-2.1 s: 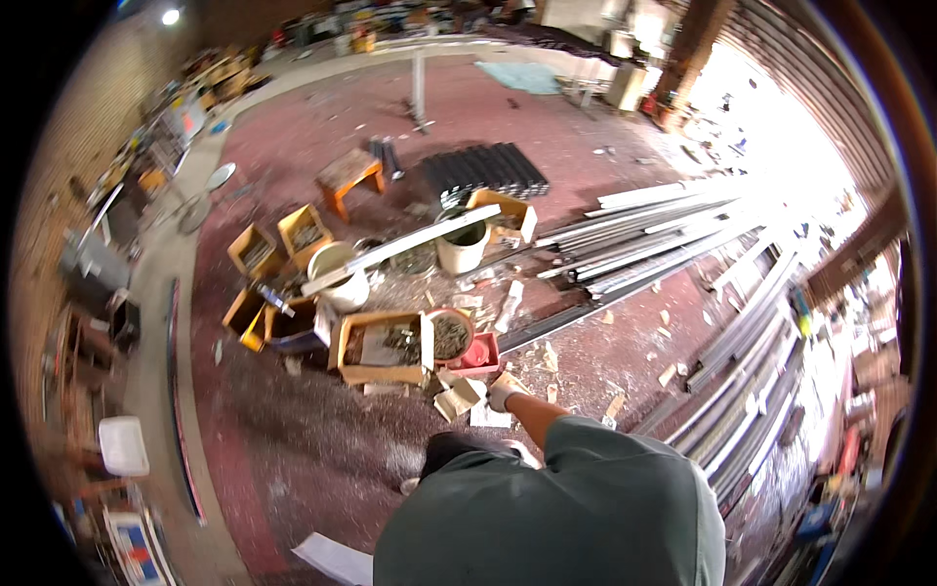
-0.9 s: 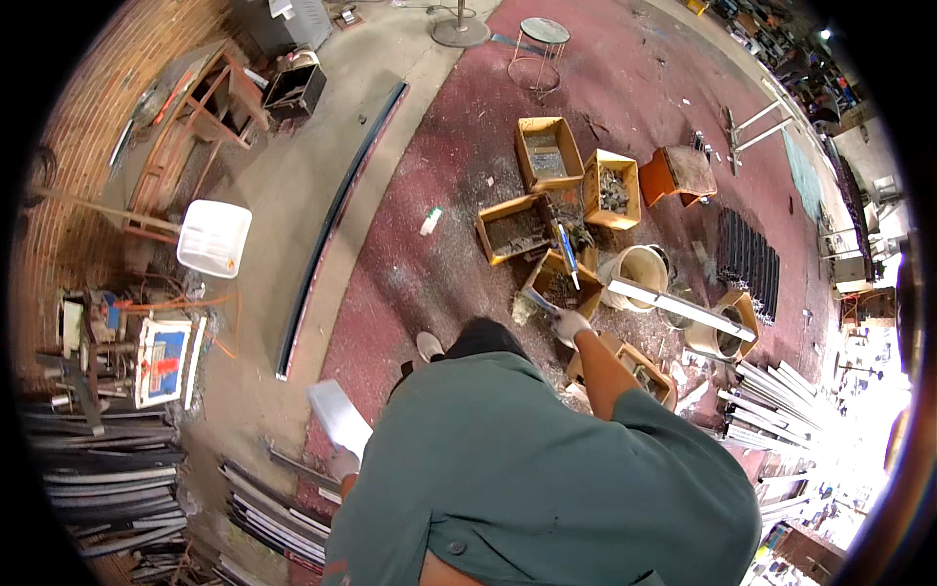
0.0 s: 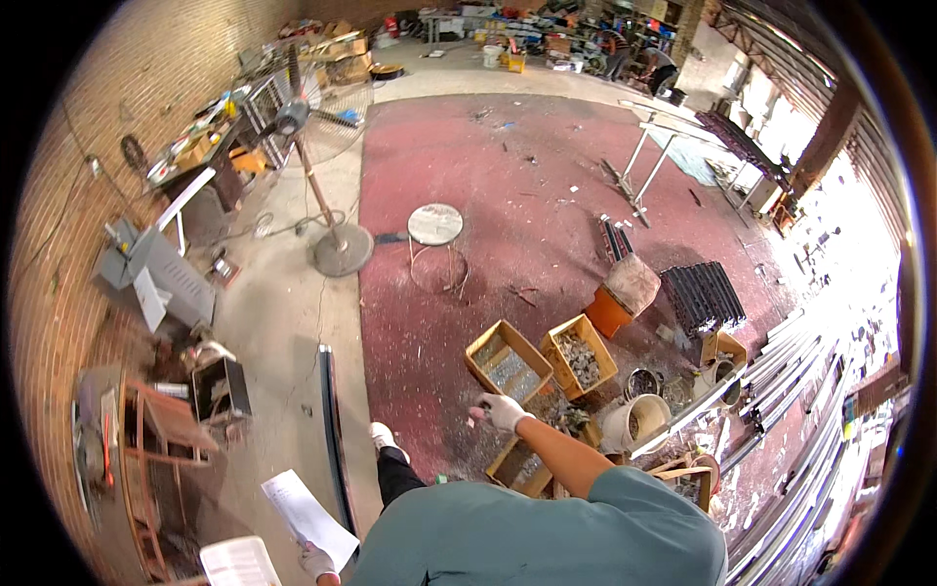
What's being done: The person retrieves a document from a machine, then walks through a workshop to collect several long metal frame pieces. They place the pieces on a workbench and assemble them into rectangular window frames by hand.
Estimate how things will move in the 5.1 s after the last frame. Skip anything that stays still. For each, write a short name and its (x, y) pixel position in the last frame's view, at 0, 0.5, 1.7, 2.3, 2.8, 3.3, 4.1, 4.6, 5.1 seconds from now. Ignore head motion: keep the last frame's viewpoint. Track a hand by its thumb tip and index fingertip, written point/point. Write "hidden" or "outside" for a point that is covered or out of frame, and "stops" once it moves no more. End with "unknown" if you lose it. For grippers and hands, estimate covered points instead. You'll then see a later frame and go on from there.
white paper sheets: (309, 520) (355, 285) (562, 170) (617, 169) (650, 156) (665, 181) (670, 216) (629, 267) (619, 323)
pen: (482, 409) (474, 330) (576, 197) (612, 185) hidden hidden hidden hidden hidden
left hand: (312, 540)/(307, 545) (327, 308)/(329, 307) (530, 169)/(528, 179) (589, 157)/(586, 162) (628, 148)/(624, 152) (645, 169)/(642, 173) (613, 175)/(610, 178) (641, 184)/(638, 186) (616, 191)/(621, 196)
right hand: (475, 414)/(484, 408) (466, 333)/(477, 331) (568, 196)/(572, 201) (606, 185)/(610, 195) (646, 176)/(650, 181) (660, 191)/(662, 201) (660, 219)/(665, 229) (617, 264)/(617, 275) (606, 320)/(602, 330)

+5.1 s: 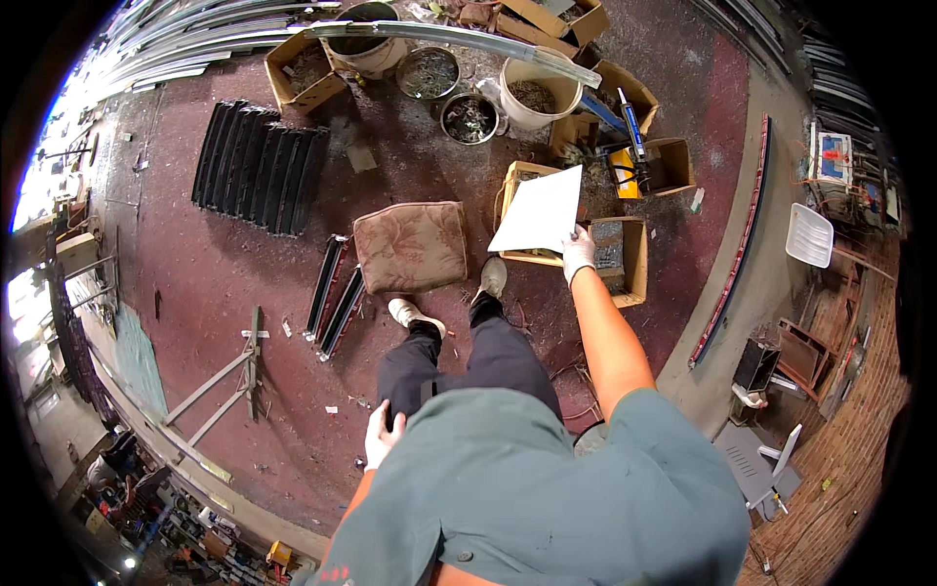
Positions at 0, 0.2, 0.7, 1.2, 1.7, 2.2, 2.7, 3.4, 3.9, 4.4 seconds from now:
white paper sheets: (540, 212) (540, 182) (534, 181) (529, 176) (530, 178) (530, 178) (530, 178) (530, 178) (530, 178) hidden
left hand: (401, 416)/(386, 401) (421, 415)/(407, 396) (409, 404)/(396, 382) (406, 403)/(392, 381) (409, 401)/(393, 381) (406, 403)/(393, 381) (415, 411)/(400, 388) (439, 414)/(422, 401) (382, 422)/(376, 417) (313, 438)/(319, 429)
right hand: (560, 232)/(568, 223) (561, 203)/(567, 196) (535, 216)/(537, 212) (528, 197)/(538, 188) (512, 200)/(523, 184) (505, 219)/(509, 216) (494, 303)/(494, 306) (535, 314)/(536, 306) (444, 281)/(435, 280) (277, 321)/(276, 318)

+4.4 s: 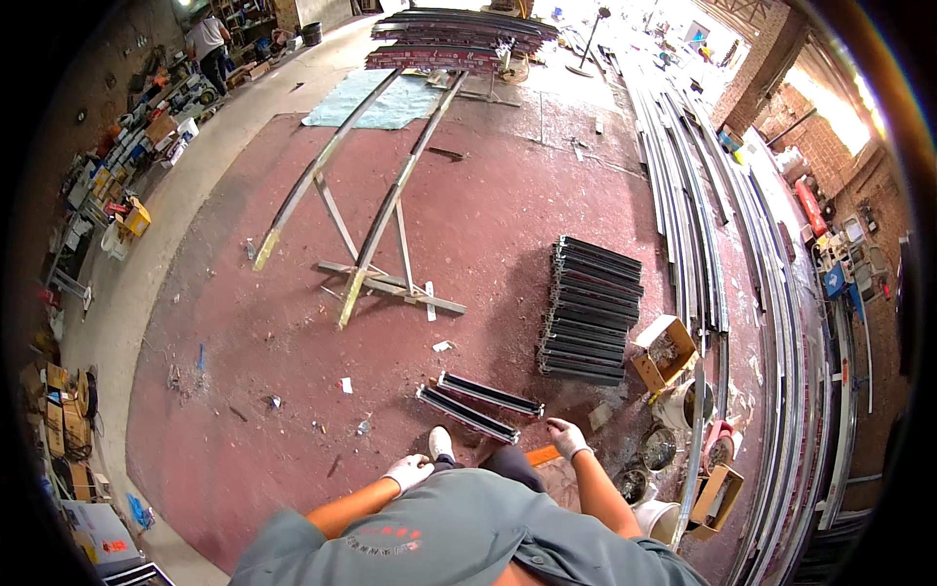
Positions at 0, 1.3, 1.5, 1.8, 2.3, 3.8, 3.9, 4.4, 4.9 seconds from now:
left hand: (432, 467)/(425, 459) (479, 216)/(470, 224) (482, 181)/(475, 188) (492, 106)/(487, 108) (469, 71)/(453, 72) (504, 105)/(500, 117) (504, 111)/(500, 123) (489, 124)/(487, 138) (506, 108)/(503, 118)
right hand: (549, 428)/(546, 422) (572, 225)/(570, 227) (562, 221)/(560, 224) (590, 191)/(589, 195) (570, 152)/(570, 157) (508, 75)/(503, 80) (503, 71)/(498, 77) (471, 70)/(468, 78) (492, 71)/(491, 75)

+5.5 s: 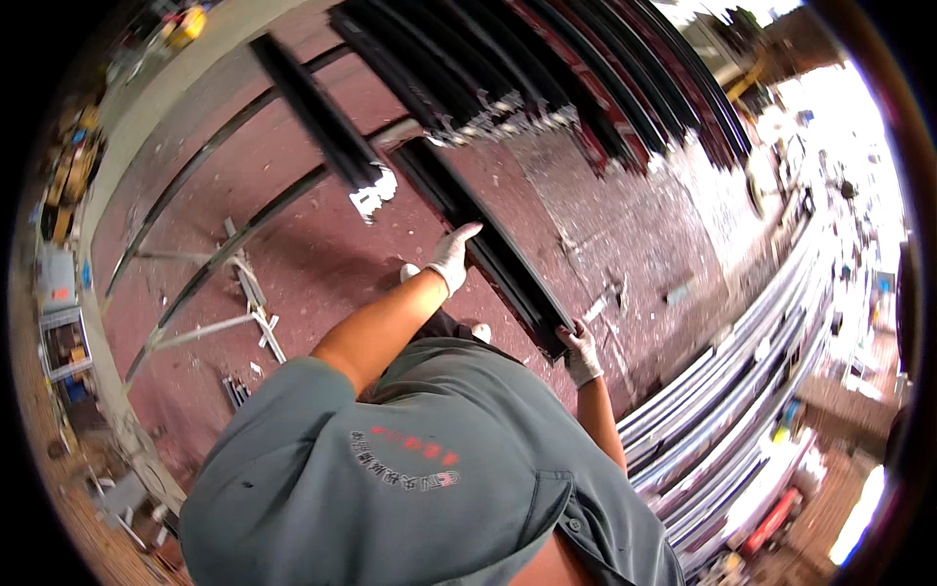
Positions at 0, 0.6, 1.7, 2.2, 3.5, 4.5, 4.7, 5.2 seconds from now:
short black metal profile: (488, 246) (571, 211) (182, 316) (188, 328) (153, 241) stops
short black metal profile: (477, 255) (542, 211) (171, 329) (173, 339) (146, 249) stops
long black profiles with red film: (318, 120) (318, 120) (318, 120) (318, 120) (309, 98) (342, 84) (342, 86) (350, 87)
left hand: (475, 227)/(476, 230) (562, 243)/(550, 202) (208, 343)/(185, 314) (194, 338)/(188, 326) (208, 166)/(212, 161) (352, 83)/(359, 93) (348, 84)/(360, 93) (363, 109)/(377, 123)
right hand: (559, 326)/(558, 318) (575, 377)/(584, 367) (503, 240)/(507, 232) (417, 109)/(422, 105) (333, 128)/(354, 115) (379, 125)/(377, 96) (378, 130)/(382, 101) (403, 149)/(404, 164)

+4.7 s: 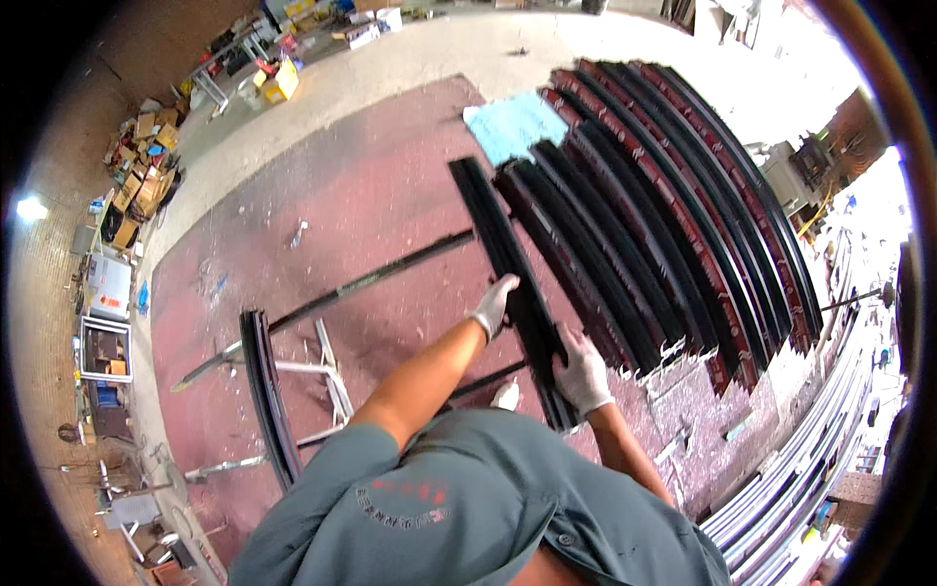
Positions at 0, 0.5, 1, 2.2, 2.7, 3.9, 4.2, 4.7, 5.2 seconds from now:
short black metal profile: (271, 396) (271, 396) (271, 396) (269, 397) (256, 393) (410, 386) (419, 359) stops
long black profiles with red film: (517, 290) (519, 286) (536, 283) (544, 270) stops
left hand: (514, 278)/(523, 289) (530, 314)/(536, 323) (548, 304)/(553, 315) (288, 428)/(278, 424) (260, 435)/(253, 434) (305, 413)/(286, 400) (295, 434)/(266, 420) (309, 454)/(275, 439) (313, 477)/(282, 469)
right hand: (559, 358)/(564, 326) (575, 374)/(562, 373) (616, 378)/(604, 370) (552, 424)/(555, 425) (487, 429)/(486, 411) (453, 435)/(480, 437) (440, 403)/(463, 413) (446, 409)/(463, 398) (458, 427)/(468, 415)

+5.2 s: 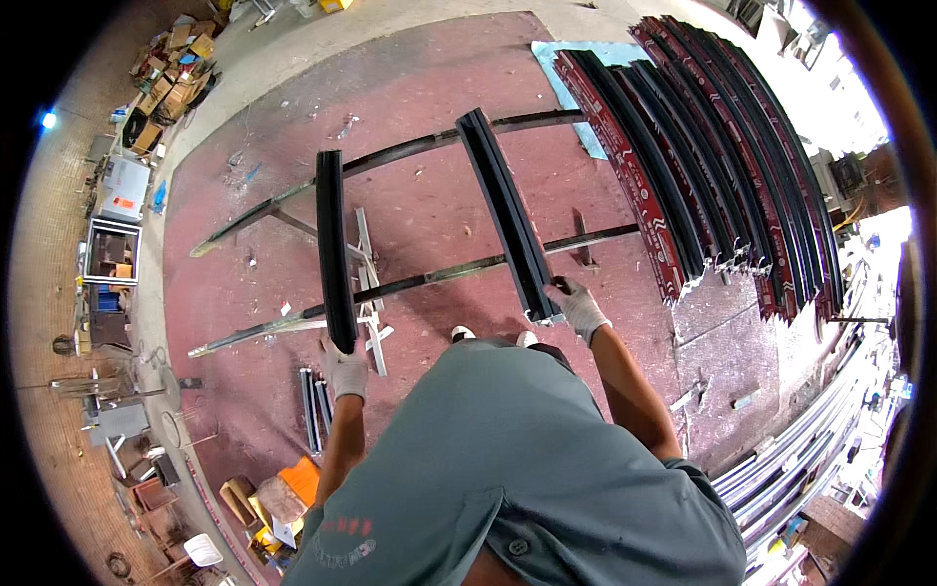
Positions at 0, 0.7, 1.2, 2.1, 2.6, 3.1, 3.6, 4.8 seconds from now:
short black metal profile: (508, 212) (498, 214) (499, 183) (499, 183) hidden hidden hidden hidden
black frame piece with end fittings: (324, 413) (324, 413) (324, 413) (324, 413) (324, 413) (324, 413) (320, 411) (309, 429)
black frame piece with end fittings: (307, 409) (307, 409) (307, 409) (307, 409) (307, 409) (307, 409) (307, 409) (315, 429)
left hand: (359, 341)/(322, 330) (426, 436)/(391, 427) (440, 471)/(422, 471) (351, 497)/(348, 501) (324, 467)/(327, 469) (311, 432)/(309, 429) (324, 422)/(324, 418) (321, 435)/(309, 430)
right hand: (545, 289)/(550, 283) (536, 288)/(542, 279) (467, 318)/(455, 294) (256, 373)/(244, 357) (232, 348)/(231, 333) (234, 316)/(240, 302) (226, 319)/(221, 311) (240, 317)/(245, 306)

